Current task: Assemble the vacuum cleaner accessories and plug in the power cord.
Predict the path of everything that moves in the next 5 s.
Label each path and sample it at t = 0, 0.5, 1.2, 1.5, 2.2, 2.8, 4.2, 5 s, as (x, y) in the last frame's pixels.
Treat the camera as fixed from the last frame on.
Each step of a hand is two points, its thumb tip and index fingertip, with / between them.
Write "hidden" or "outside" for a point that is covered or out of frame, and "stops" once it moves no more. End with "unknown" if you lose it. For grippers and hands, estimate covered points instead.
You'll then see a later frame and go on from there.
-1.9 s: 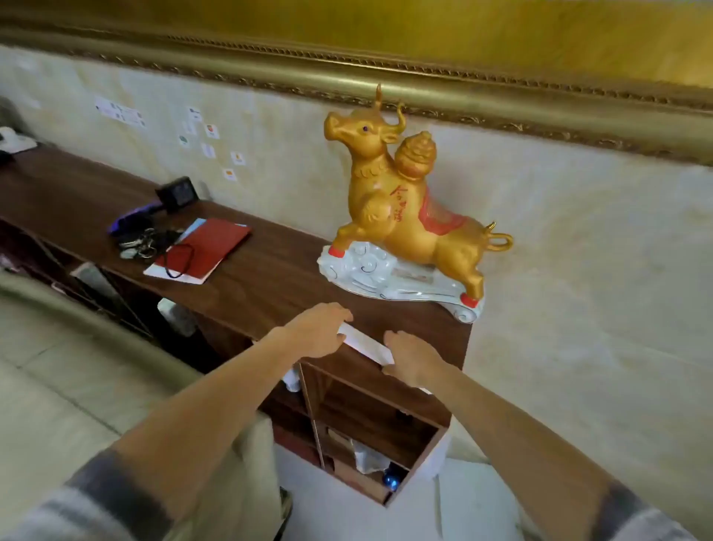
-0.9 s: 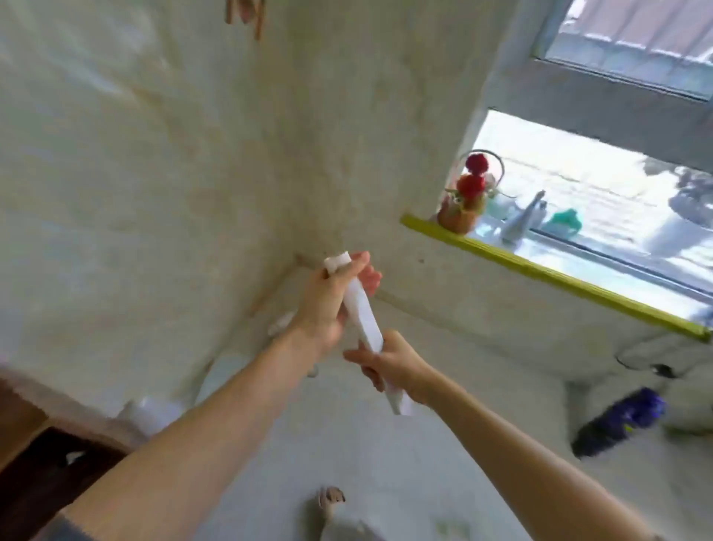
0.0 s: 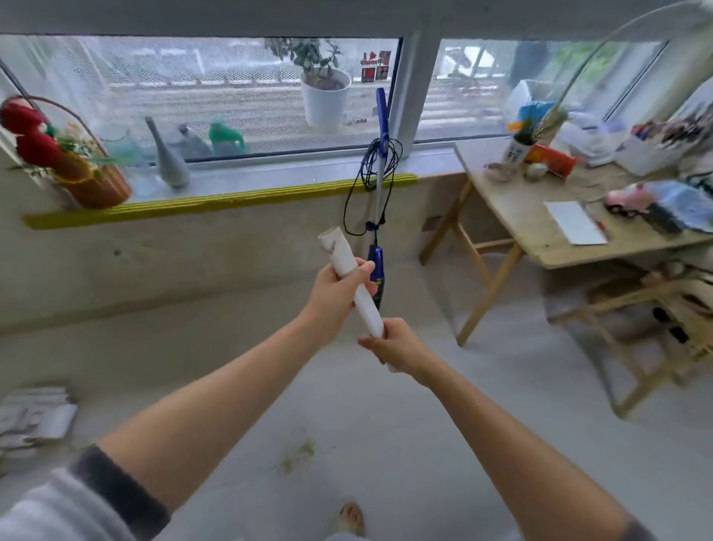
white crevice nozzle: (363, 299) (372, 194) (344, 191) (349, 237) (320, 301) (264, 393) (274, 419) (220, 463)
blue stick vacuum cleaner: (377, 268) (377, 268) (377, 268) (372, 276) (353, 304) (273, 377) (297, 382) (305, 383)
left hand: (372, 268)/(368, 268) (363, 154)/(358, 158) (351, 175)/(351, 175) (356, 240)/(353, 239) (330, 300)/(326, 301) (273, 391)/(268, 396) (279, 417)/(274, 424) (224, 433)/(213, 434)
right hand: (357, 340)/(367, 339) (401, 238)/(402, 241) (374, 199)/(375, 200) (373, 242)/(369, 242) (354, 286)/(356, 282) (280, 368)/(284, 357) (314, 376)/(314, 372) (244, 419)/(248, 411)

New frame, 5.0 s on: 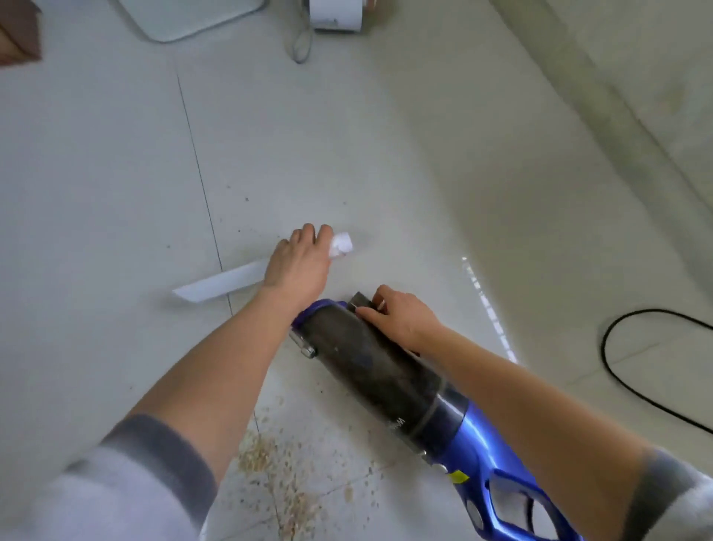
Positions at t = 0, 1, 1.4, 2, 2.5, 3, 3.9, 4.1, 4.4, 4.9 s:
white crevice nozzle: (258, 271) (250, 250) (263, 272) (232, 285) (239, 242) (199, 232) (261, 230) (260, 222) (270, 220) (268, 216)
blue stick vacuum cleaner: (451, 429) (463, 473) (465, 484) (467, 513) (479, 483) (485, 360) (506, 349) (503, 340) (500, 339) (510, 340)
left hand: (322, 265)/(319, 241) (305, 282)/(318, 284) (322, 313)/(329, 309) (291, 340)/(291, 337) (317, 315)/(313, 310) (290, 296)/(280, 299) (326, 264)/(329, 265) (327, 255)/(331, 249) (333, 243)/(340, 239) (335, 262)/(337, 259)
right hand: (357, 305)/(375, 308) (342, 340)/(376, 337) (343, 350)/(376, 344) (331, 374)/(365, 362) (350, 336)/(383, 327) (332, 314)/(366, 284) (367, 303)/(379, 283) (370, 300)/(380, 283) (379, 295)/(388, 280) (378, 291)/(386, 272)

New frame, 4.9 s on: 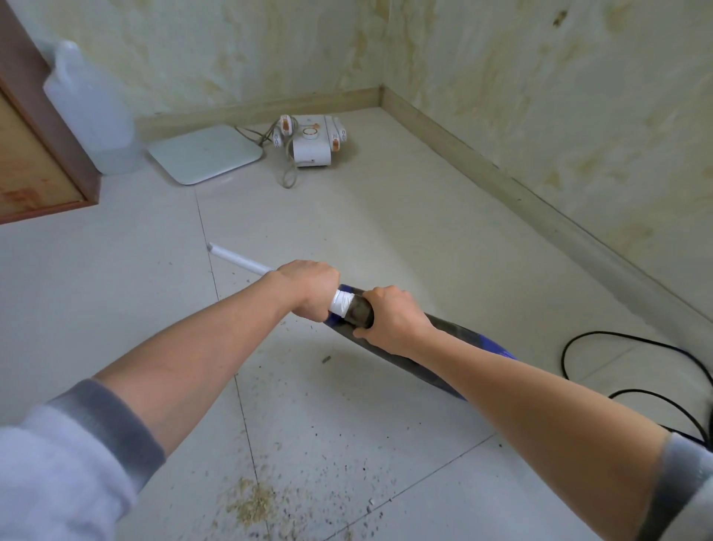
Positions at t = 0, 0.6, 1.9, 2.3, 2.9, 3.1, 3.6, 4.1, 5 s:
white crevice nozzle: (267, 271) (294, 265) (283, 274) (293, 245) (309, 281) (327, 281) hidden hidden hidden
blue stick vacuum cleaner: (462, 344) (484, 339) (477, 345) (475, 391) (453, 423) (444, 385) stops
black power cord with plug: (652, 393) (652, 393) (652, 393) (652, 393) (652, 393) (652, 393) (652, 393) outside outside
left hand: (320, 304)/(320, 299) (336, 285)/(342, 283) (334, 303)/(334, 298) (337, 283)/(345, 278) (357, 303)/(363, 298) (417, 298)/(419, 298) (709, 487)/(692, 468) outside outside
right hand: (355, 324)/(361, 311) (370, 310)/(378, 298) (367, 324)/(378, 315) (363, 323)/(378, 310) (374, 323)/(383, 322) (469, 343)/(472, 346) outside outside outside

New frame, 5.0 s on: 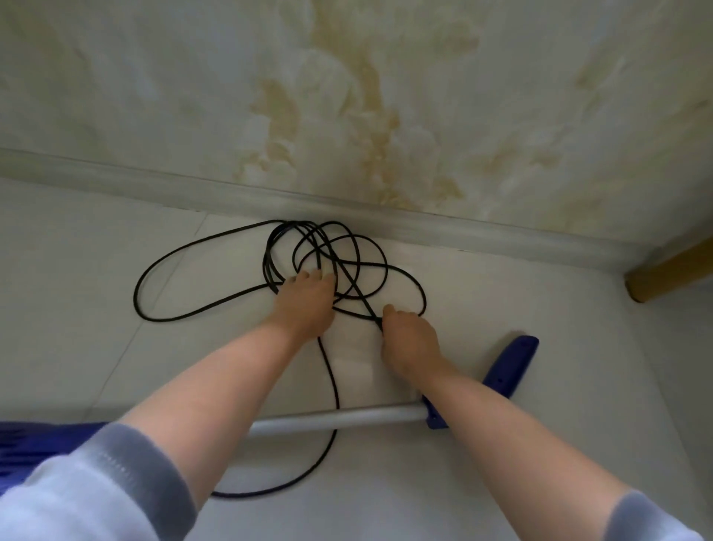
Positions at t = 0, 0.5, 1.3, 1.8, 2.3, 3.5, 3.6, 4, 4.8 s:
black power cord with plug: (323, 265) (323, 251) (688, 206) outside outside (678, 218) (668, 221) (667, 230) (624, 244)
left hand: (329, 301)/(329, 280) (343, 278)/(342, 273) (593, 146)/(596, 172) outside outside outside outside outside/(705, 176) outside/(699, 185)
right hand: (392, 333)/(385, 322) (422, 223)/(425, 220) outside outside outside outside outside outside outside

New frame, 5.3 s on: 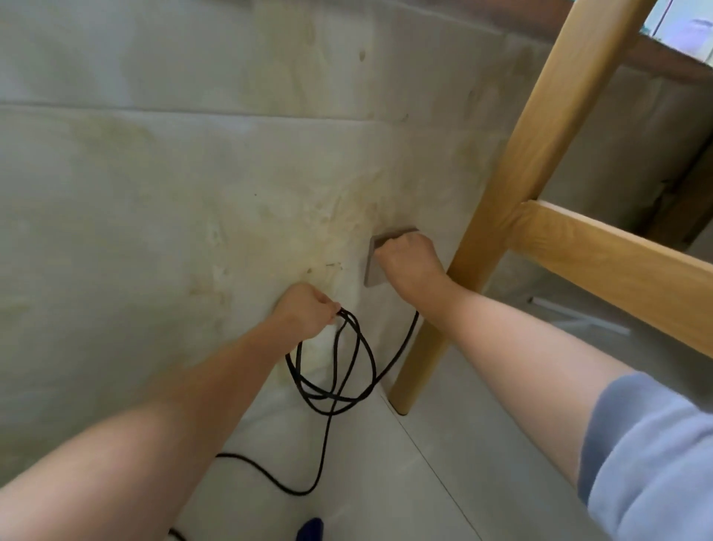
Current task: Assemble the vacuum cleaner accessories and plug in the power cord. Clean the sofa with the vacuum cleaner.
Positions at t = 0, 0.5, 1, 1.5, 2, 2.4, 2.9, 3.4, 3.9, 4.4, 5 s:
blue stick vacuum cleaner: (310, 530) (310, 530) (310, 530) (310, 530) outside outside hidden hidden hidden hidden hidden
black power cord with plug: (331, 368) (307, 415) outside stops
left hand: (335, 299)/(334, 316) (271, 386)/(268, 398) outside unknown
right hand: (402, 259)/(390, 261) (340, 409)/(335, 407) outside unknown

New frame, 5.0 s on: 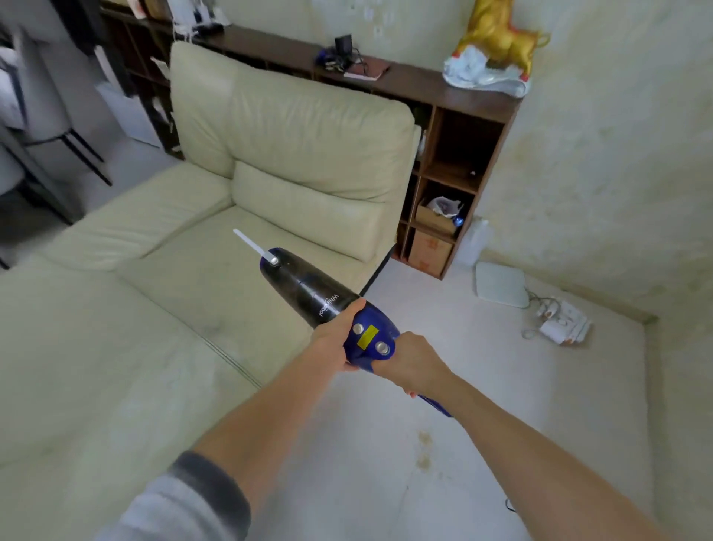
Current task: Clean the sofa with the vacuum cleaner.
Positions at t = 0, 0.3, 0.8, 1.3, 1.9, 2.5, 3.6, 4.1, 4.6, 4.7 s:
white crevice nozzle: (254, 245) (203, 218) (194, 137) (211, 153) (232, 158) (242, 159) (262, 172) (278, 182) (295, 192) (300, 195)
blue stick vacuum cleaner: (352, 321) (313, 292) (278, 216) (271, 214) (270, 214) (279, 219) (301, 233) (316, 242) (335, 252) (340, 255)
left hand: (376, 304)/(361, 323) (326, 266)/(314, 293) (291, 183)/(278, 213) (271, 181)/(274, 203) (270, 185)/(265, 206) (282, 191)/(252, 202) (308, 205)/(274, 214) (324, 215)/(290, 224) (343, 225)/(310, 233) (348, 228)/(316, 237)
right hand: (361, 363)/(383, 367) (315, 323)/(331, 320) (289, 220)/(303, 228) (272, 206)/(281, 207) (274, 204)/(279, 201) (278, 212)/(282, 211) (297, 225)/(302, 223) (315, 237)/(319, 240) (336, 246)/(340, 246) (342, 249)/(346, 249)

